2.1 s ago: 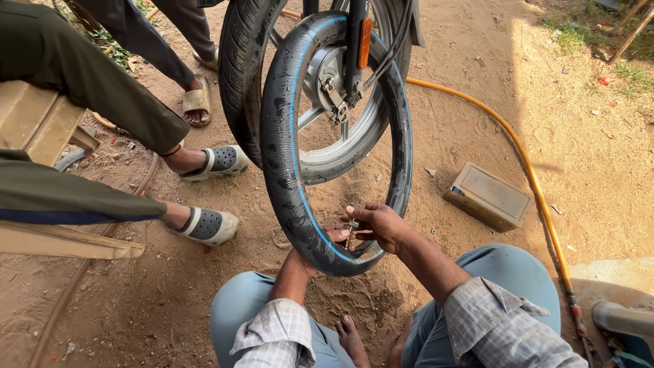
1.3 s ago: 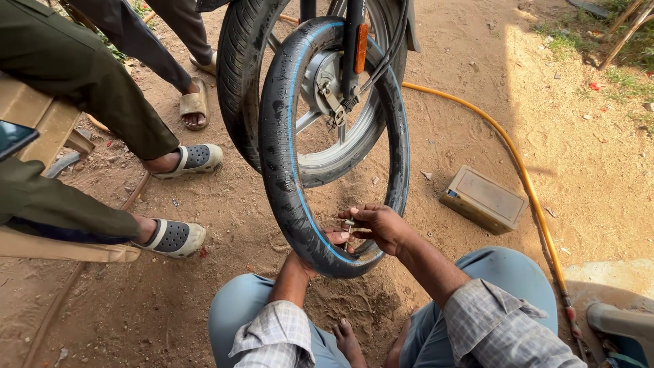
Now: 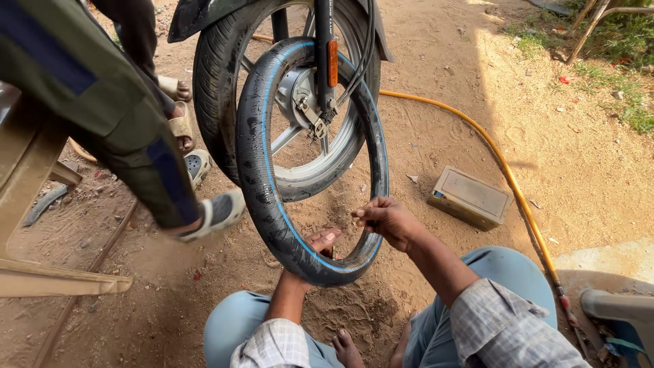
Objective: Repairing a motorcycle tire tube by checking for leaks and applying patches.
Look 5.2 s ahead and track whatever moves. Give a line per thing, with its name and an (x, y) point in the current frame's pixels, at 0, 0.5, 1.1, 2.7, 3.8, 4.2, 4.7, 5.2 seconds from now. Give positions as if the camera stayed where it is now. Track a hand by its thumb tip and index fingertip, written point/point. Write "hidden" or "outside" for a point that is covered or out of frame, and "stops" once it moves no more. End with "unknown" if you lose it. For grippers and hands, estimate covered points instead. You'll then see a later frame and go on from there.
black inner tube with blue stripe: (255, 169) (291, 174) (451, 99) hidden hidden hidden hidden hidden
motorcycle front wheel: (293, 97) (293, 97) (293, 97) (293, 97) (314, 91) (319, 89) (335, 95) (335, 95)
left hand: (332, 237)/(337, 232) (355, 223)/(355, 222) (383, 180)/(372, 171) unknown
right hand: (362, 210)/(366, 210) (436, 293)/(429, 292) (572, 187)/(569, 187) (400, 224)/(396, 224) outside unknown

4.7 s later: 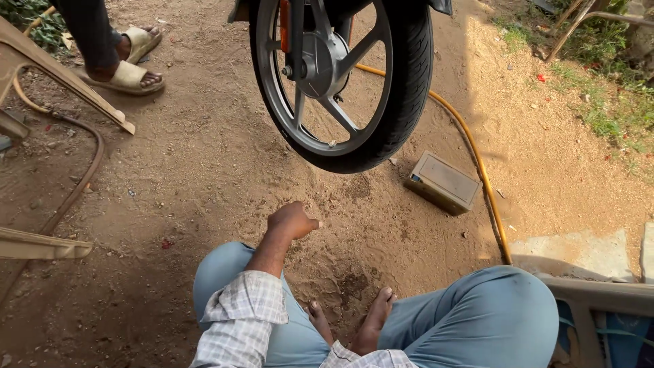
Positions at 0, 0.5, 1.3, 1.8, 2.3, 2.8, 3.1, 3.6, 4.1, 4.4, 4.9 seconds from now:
left hand: (319, 224)/(297, 207) (222, 227)/(202, 225) (188, 304)/(181, 295) (172, 103)/(178, 92) (157, 90)/(219, 84) (260, 167)/(232, 148) (250, 153)/(211, 135) (234, 157)/(197, 141) (193, 149)/(144, 143) (185, 124)/(134, 101) (204, 175)/(181, 167)

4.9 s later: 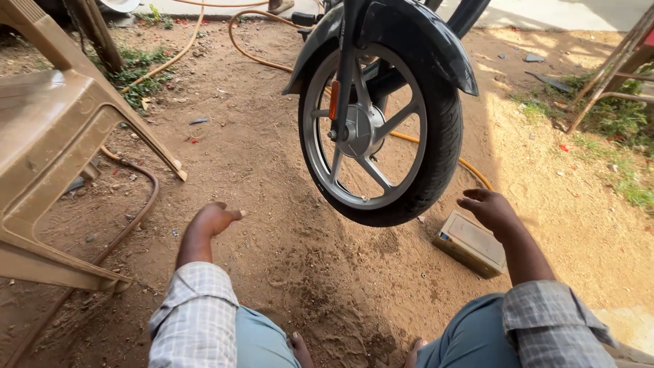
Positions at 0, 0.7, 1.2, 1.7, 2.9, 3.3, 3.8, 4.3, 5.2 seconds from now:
left hand: (245, 219)/(224, 211) (239, 221)/(218, 216) (242, 220)/(209, 212) (242, 221)/(210, 212) (238, 220)/(211, 217) (239, 219)/(208, 209) (153, 180)/(158, 194) (180, 183)/(146, 199) (234, 223)/(227, 221)
right hand: (458, 202)/(465, 195) (454, 203)/(464, 193) (479, 191)/(525, 171) (501, 186)/(567, 158) (496, 183)/(569, 157) (497, 179)/(568, 153) (610, 184)/(573, 190) (561, 176)/(570, 187) (449, 202)/(450, 192)

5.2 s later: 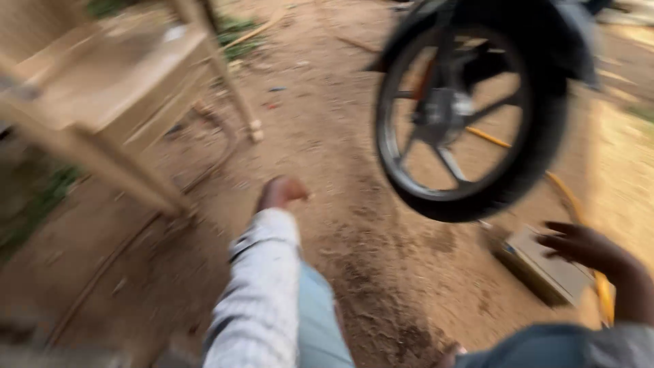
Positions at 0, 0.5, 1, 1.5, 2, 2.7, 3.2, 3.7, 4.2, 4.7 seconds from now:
left hand: (313, 189)/(307, 185) (346, 182)/(337, 174) (329, 189)/(312, 184) (332, 189)/(316, 182) (336, 187)/(320, 176) (332, 193)/(316, 181) (331, 191)/(316, 181) (332, 191)/(317, 187) (331, 190)/(314, 186) (328, 192)/(311, 187)
right hand: (545, 238)/(550, 228) (567, 219)/(551, 210) outside (566, 268)/(575, 268) (534, 272)/(539, 272) (555, 237)/(559, 242) (536, 256)/(540, 257) (549, 259)/(552, 258) (552, 258)/(556, 259) (554, 259)/(558, 259)

